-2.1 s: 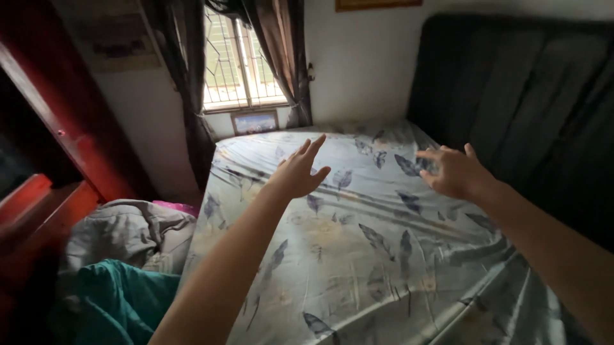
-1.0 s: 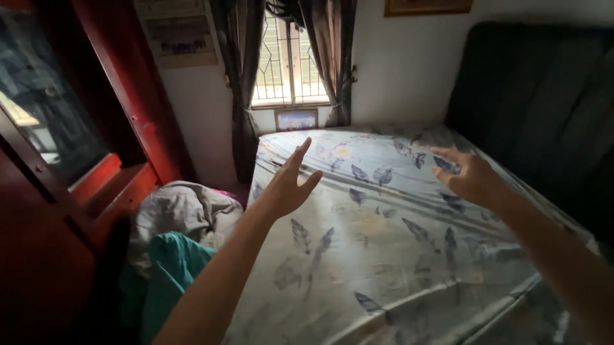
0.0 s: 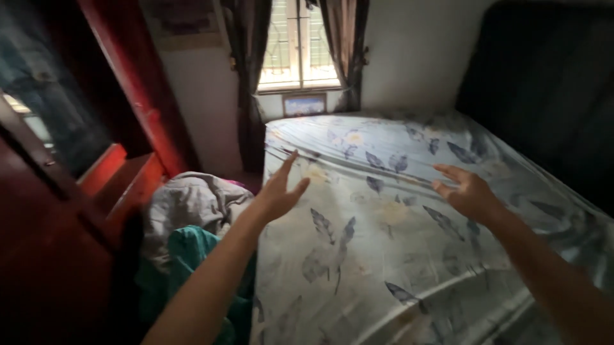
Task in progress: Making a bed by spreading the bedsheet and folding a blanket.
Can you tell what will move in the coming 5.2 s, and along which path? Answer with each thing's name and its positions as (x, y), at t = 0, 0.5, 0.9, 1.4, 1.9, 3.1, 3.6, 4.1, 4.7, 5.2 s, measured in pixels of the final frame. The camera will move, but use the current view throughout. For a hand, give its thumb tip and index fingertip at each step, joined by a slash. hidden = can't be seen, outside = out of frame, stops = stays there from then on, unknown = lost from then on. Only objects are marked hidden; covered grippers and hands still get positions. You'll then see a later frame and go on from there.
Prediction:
pale blue leaf-print bedsheet: (408, 225) (408, 225) (408, 225) (408, 225) (408, 225) (408, 225) (408, 225) outside outside outside
left hand: (308, 183)/(295, 152) (279, 198)/(274, 165) (249, 220)/(247, 186) (227, 311)/(232, 274) (239, 313)/(246, 279) outside/(258, 339) outside outside outside (245, 344)/outside
right hand: (434, 186)/(436, 167) (411, 206)/(420, 186) (358, 259)/(373, 236) outside/(342, 335) outside outside outside outside outside outside

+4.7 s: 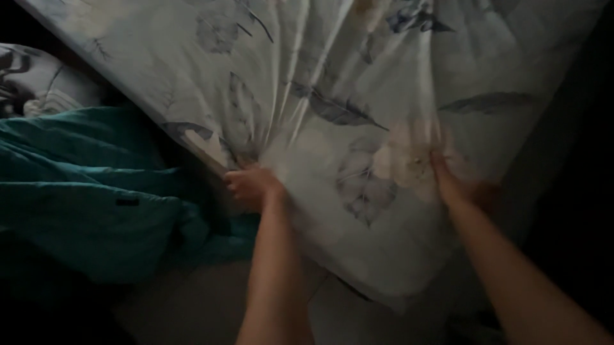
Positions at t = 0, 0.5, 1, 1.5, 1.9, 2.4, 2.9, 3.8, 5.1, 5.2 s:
pale blue leaf-print bedsheet: (336, 110) (340, 108) (347, 96) (345, 62) outside outside stops
left hand: (239, 162)/(233, 179) (221, 155)/(208, 177) (212, 122)/(218, 135) (223, 149)/(238, 170) (239, 150)/(232, 165) outside unknown
right hand: (436, 153)/(435, 166) (460, 152)/(495, 192) (469, 121)/(489, 155) (483, 142)/(481, 159) (499, 129)/(494, 148) outside unknown

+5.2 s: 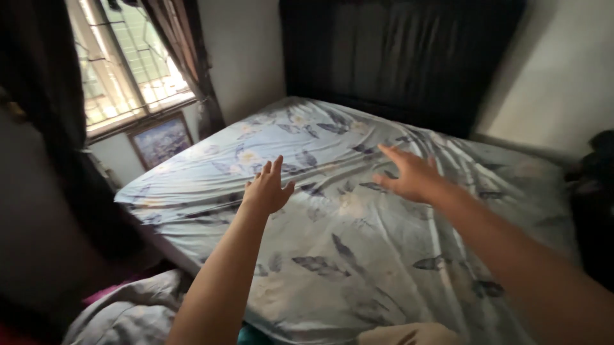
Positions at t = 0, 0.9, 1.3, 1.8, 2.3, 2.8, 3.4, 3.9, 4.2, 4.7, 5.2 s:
left hand: (296, 186)/(280, 157) (319, 164)/(307, 141) (325, 99)/(319, 71) (327, 42)/(316, 18) (301, 29)/(290, 6) (294, 27)/(286, 9) (310, 18)/(301, 3) (312, 23)/(304, 10) (310, 20)/(302, 7) (304, 17)/(298, 5) (305, 17)/(299, 6)
right hand: (376, 180)/(385, 144) (363, 151)/(369, 126) (363, 97)/(367, 74) (342, 21)/outside (327, 16)/outside (324, 15)/(330, 1) (326, 13)/(329, 3) (334, 8)/outside (324, 6)/outside (324, 7)/outside (332, 6)/outside

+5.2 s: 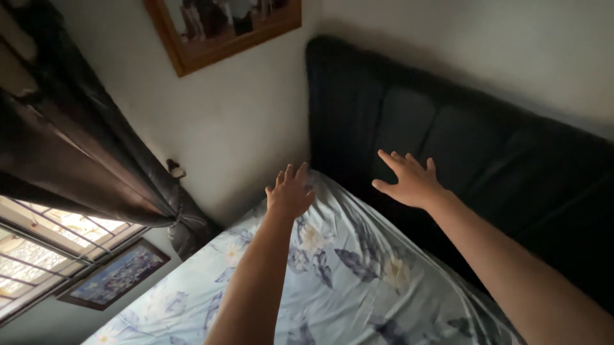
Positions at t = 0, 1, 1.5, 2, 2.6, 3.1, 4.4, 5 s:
left hand: (314, 194)/(303, 162) (370, 178)/(347, 151) (373, 180)/(351, 154) (375, 183)/(353, 159) (385, 187)/(362, 163) (375, 178)/(354, 154) (307, 141)/(288, 128) (303, 160)/(284, 150)
right hand: (375, 184)/(382, 151) (424, 150)/(416, 122) (416, 158)/(406, 130) (420, 155)/(409, 126) (437, 154)/(425, 127) (420, 149)/(410, 125) (328, 114)/(315, 97) (322, 134)/(310, 122)

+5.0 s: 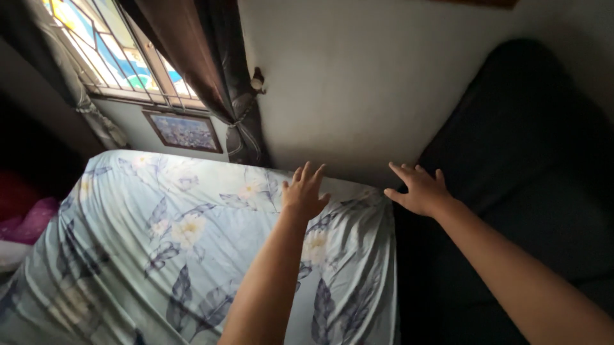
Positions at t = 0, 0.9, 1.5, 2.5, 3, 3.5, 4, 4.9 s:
pale blue leaf-print bedsheet: (206, 254) (206, 254) (206, 254) (206, 254) (206, 254) (206, 254) (206, 254) (355, 261)
left hand: (328, 198)/(322, 164) (346, 218)/(338, 186) (390, 229)/(382, 195) (398, 220)/(386, 189) (376, 220)/(369, 193) (366, 217)/(361, 194) (377, 226)/(371, 206) (398, 233)/(399, 226)
right hand: (386, 193)/(393, 162) (393, 207)/(396, 176) (430, 211)/(436, 179) (430, 206)/(432, 176) (423, 216)/(428, 195) (420, 206)/(427, 190) (409, 218)/(411, 204) (429, 217)/(429, 221)

